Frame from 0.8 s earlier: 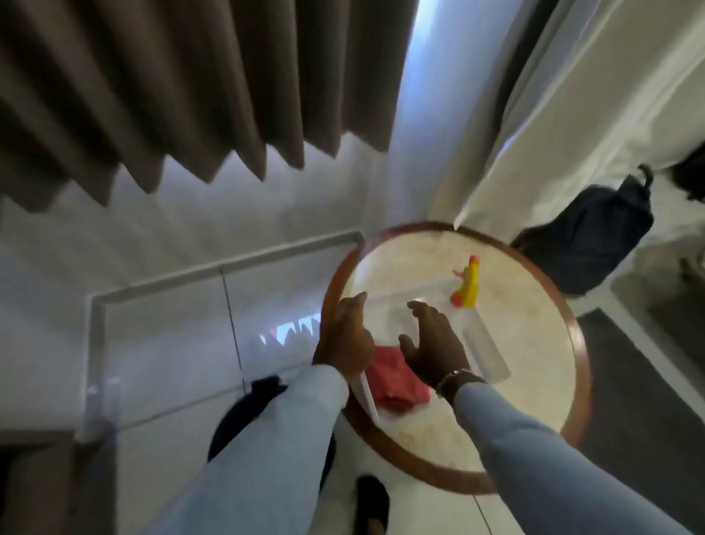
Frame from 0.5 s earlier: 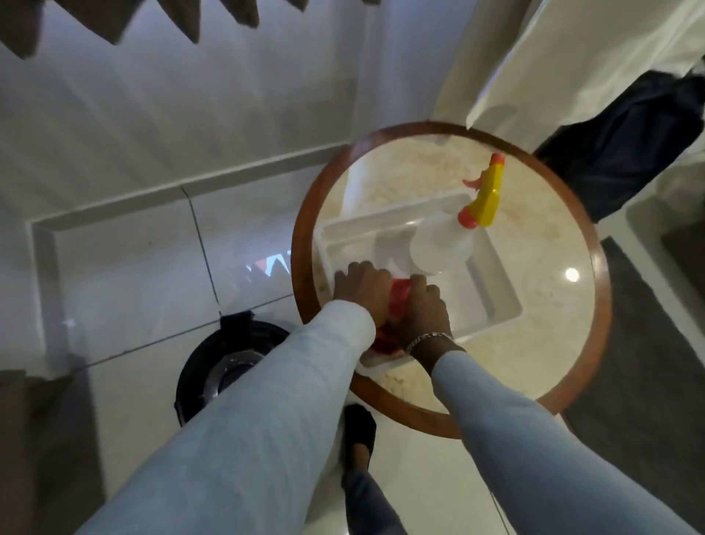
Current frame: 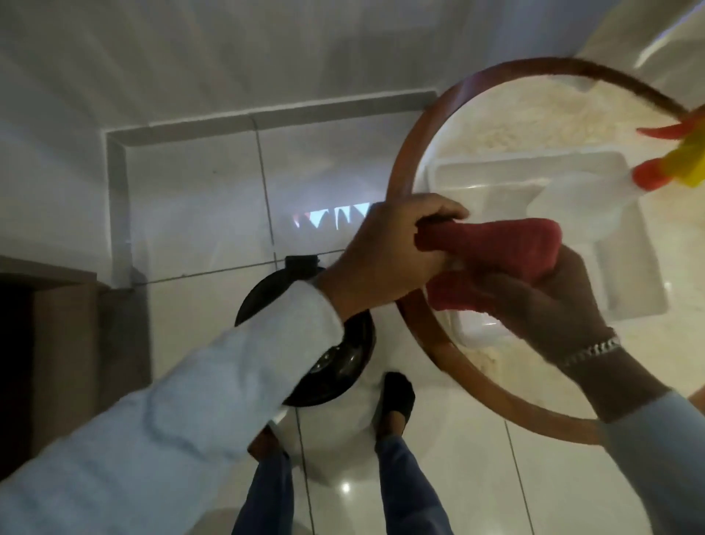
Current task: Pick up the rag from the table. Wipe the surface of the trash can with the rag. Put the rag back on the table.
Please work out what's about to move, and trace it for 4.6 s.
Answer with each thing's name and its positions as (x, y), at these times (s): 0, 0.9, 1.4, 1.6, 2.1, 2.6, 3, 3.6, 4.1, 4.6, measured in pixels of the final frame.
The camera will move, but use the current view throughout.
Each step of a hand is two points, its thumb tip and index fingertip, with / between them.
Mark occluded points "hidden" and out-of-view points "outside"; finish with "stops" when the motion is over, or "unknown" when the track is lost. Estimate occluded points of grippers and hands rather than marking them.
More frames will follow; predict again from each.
red rag: (490, 256) (316, 315) (273, 330) (298, 338) (299, 340) (295, 331) (311, 315) (315, 339) (349, 352) (441, 312)
left hand: (463, 255)/(463, 213) (268, 381)/(251, 304) (267, 377)/(242, 307) (267, 379)/(247, 307) (270, 380)/(249, 308) (278, 384)/(266, 307) (277, 385)/(267, 305) (279, 382)/(269, 305) (279, 387)/(265, 304) (421, 279)/(414, 247)

